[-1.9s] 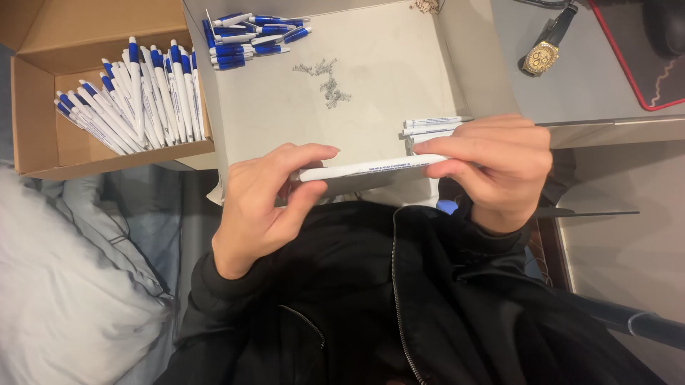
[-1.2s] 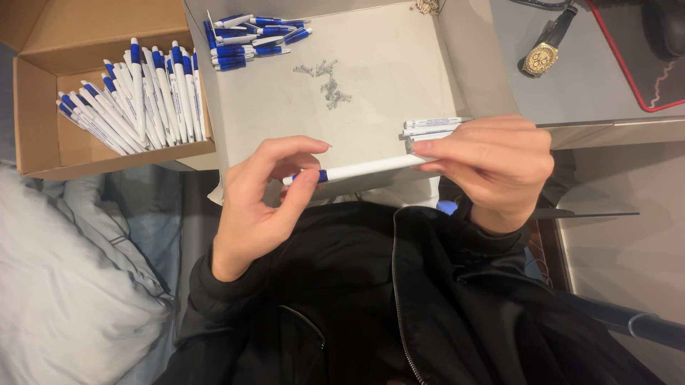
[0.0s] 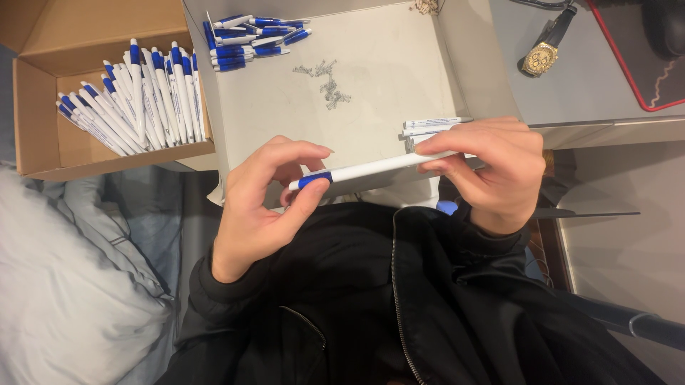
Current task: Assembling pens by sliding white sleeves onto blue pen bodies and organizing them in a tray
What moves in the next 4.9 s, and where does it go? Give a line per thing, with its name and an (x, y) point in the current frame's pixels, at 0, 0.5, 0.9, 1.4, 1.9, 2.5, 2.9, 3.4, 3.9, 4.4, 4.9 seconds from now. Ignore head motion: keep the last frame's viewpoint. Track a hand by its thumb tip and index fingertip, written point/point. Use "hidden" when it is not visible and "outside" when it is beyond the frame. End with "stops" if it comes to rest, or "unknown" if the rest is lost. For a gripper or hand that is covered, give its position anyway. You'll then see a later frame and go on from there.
white pen with blue grip: (370, 168) (373, 169) (375, 167) (374, 167) (378, 167) (380, 172) (379, 173) (380, 172) (383, 174) (382, 165) (379, 168)
left hand: (326, 179)/(325, 159) (327, 179)/(323, 163) (327, 175)/(323, 162) (328, 177)/(324, 165) (330, 179)/(327, 168) (334, 182)/(332, 174) (334, 183)/(334, 175) (331, 179)/(333, 174) (336, 181)/(332, 168) (332, 183)/(334, 161) (329, 189)/(329, 175)
right hand: (423, 151)/(426, 145) (426, 159)/(426, 143) (421, 163)/(424, 144) (422, 163)/(423, 145) (425, 162)/(422, 151) (433, 166)/(438, 168) (437, 168)/(449, 171) (434, 170)/(457, 171) (449, 167)/(463, 185) (450, 159)/(438, 159) (441, 155)/(435, 153)

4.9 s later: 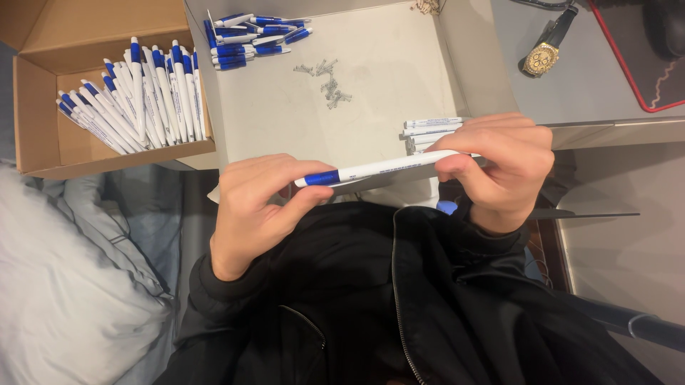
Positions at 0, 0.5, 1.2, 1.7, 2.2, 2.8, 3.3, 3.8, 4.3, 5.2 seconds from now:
white pen with blue grip: (380, 168) (379, 171) (220, 145) (76, 156) (42, 99) (52, 116) (74, 129) (68, 72) (104, 93) (118, 112)
left hand: (330, 188)/(329, 174) (334, 189)/(328, 177) (170, 158)/(155, 150) (27, 161)/(73, 129) (34, 106)/(3, 68) (17, 124)/(68, 120) (42, 125)/(100, 133) (72, 86)/(31, 59) (116, 106)/(115, 102) (92, 100)/(83, 79)
right hand: (442, 154)/(435, 153) (447, 163)/(442, 161) (434, 151)/(432, 166) (430, 131)/(409, 141) (422, 135)/(415, 147) (427, 134)/(422, 148) (424, 132)/(419, 147) (425, 132)/(416, 144) (426, 131)/(419, 145) (431, 128)/(423, 142)

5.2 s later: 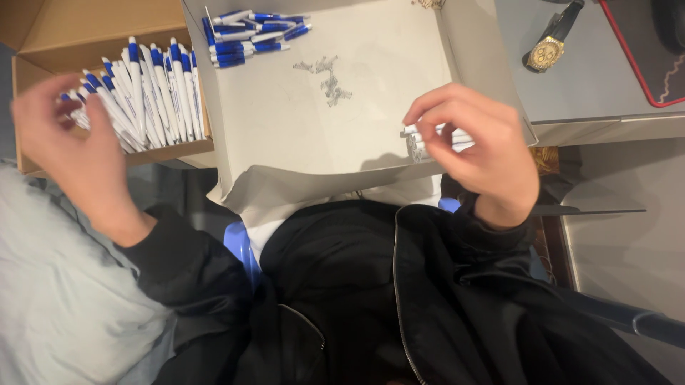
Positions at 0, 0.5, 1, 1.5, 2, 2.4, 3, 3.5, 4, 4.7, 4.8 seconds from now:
thin white ink refill: hidden hidden hidden hidden hidden hidden hidden (355, 124) (390, 108) (411, 97) (413, 95)
left hand: (89, 99)/(79, 78) (161, 121)/(197, 92) (244, 104)/(270, 102) (281, 159)/(275, 160) (288, 163)/(283, 174) (287, 163)/(286, 179) (284, 166)/(284, 180) (309, 123)/(303, 133) (350, 113)/(341, 112) (339, 104)/(323, 89) (316, 87)/(311, 69)
right hand: (433, 125)/(424, 140) (451, 113)/(458, 128) (448, 89)/(442, 113) (438, 89)/(427, 108) (435, 90)/(422, 106) (435, 91)/(421, 105) (430, 94)/(419, 107) (421, 96)/(411, 103) (412, 112)/(400, 109) (413, 100)/(397, 107) (418, 96)/(388, 97)

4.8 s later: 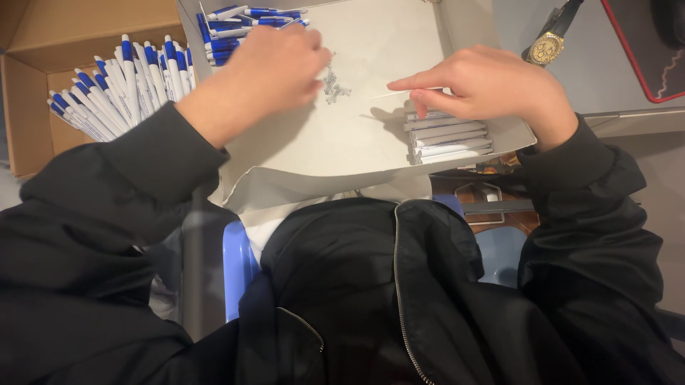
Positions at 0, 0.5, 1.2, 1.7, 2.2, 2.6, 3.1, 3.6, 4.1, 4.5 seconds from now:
thin white ink refill: (415, 91) (427, 84) stops
left hand: (316, 83)/(310, 64) (296, 85)/(284, 86) (295, 89)/(292, 76) (279, 71)/(291, 69) (268, 61)/(283, 64) (268, 66)/(288, 65) (276, 79)/(288, 80) (291, 80)/(295, 73) (291, 81)/(281, 87) (290, 78)/(288, 78)
right hand: (421, 92)/(390, 93) (421, 87)/(394, 89) (421, 91)/(404, 104) stops

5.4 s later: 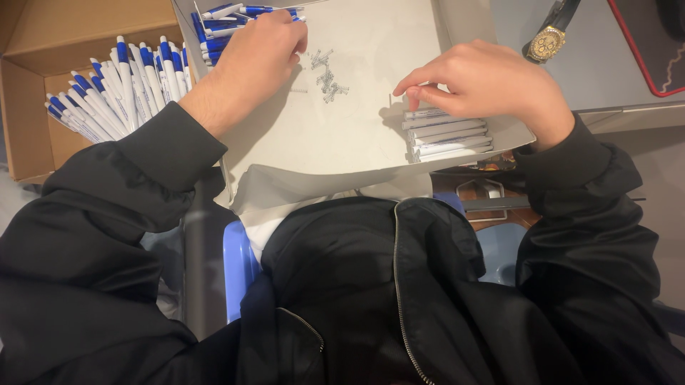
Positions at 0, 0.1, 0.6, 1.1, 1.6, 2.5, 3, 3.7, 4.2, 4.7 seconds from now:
thin white ink refill: (428, 84) (428, 84) (426, 85) (426, 76) (413, 115) (398, 171) (391, 175) stops
small metal spring: (299, 91) (299, 91) (303, 118) hidden hidden hidden hidden hidden hidden hidden
left hand: (283, 50)/(293, 50) (292, 56)/(300, 31) (296, 115)/(289, 117) (290, 92)/(288, 100) (315, 133)/(325, 129) (340, 139)/(348, 162) (358, 147)/(352, 170) (353, 160)/(364, 166) (367, 163)/(361, 174) (369, 169)/(366, 173)
right hand: (420, 89)/(403, 99) (422, 88)/(403, 99) (424, 87)/(404, 98) (418, 92)/(465, 96) (425, 121)/(434, 121) (413, 167)/(404, 160) (402, 172)/(407, 166) (407, 168)/(402, 161) (392, 179)/(405, 169) (392, 190)/(399, 168)

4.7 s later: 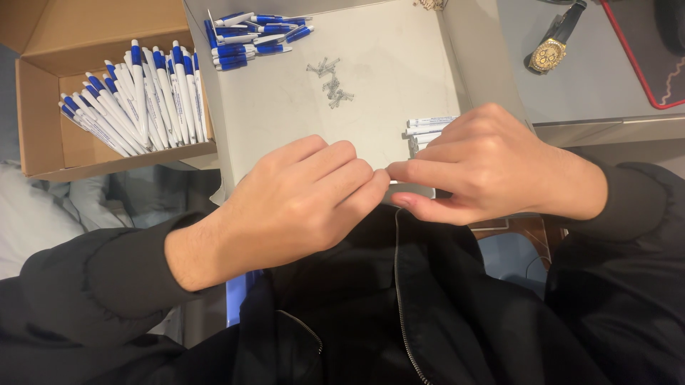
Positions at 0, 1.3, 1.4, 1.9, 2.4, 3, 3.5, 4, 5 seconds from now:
thin white ink refill: (393, 182) (390, 183) (390, 183) (393, 210) (383, 192) (359, 177) (360, 174) (359, 169) hidden
small metal spring: hidden hidden hidden (388, 231) (384, 193) (365, 176) (366, 171) (366, 167) hidden
white pen barrel: (436, 121) (436, 121) (436, 121) (436, 121) (433, 121) (432, 120) (430, 107) (420, 149) (391, 186)
left hand: (373, 172)/(371, 176) (363, 174)/(368, 181) (363, 176)/(369, 179) (392, 208)/(388, 216) (380, 176)/(362, 184) (362, 173)/(331, 180) (351, 166)/(325, 180) (347, 163)/(328, 172) (335, 168)/(350, 181)
right hand: (395, 194)/(402, 174) (400, 182)/(398, 172) (400, 183)/(400, 174) (396, 192)/(388, 182) (415, 130)/(409, 111) (434, 116)/(437, 116) (431, 108)/(433, 101) (406, 156)/(418, 143) (391, 194)/(416, 181)

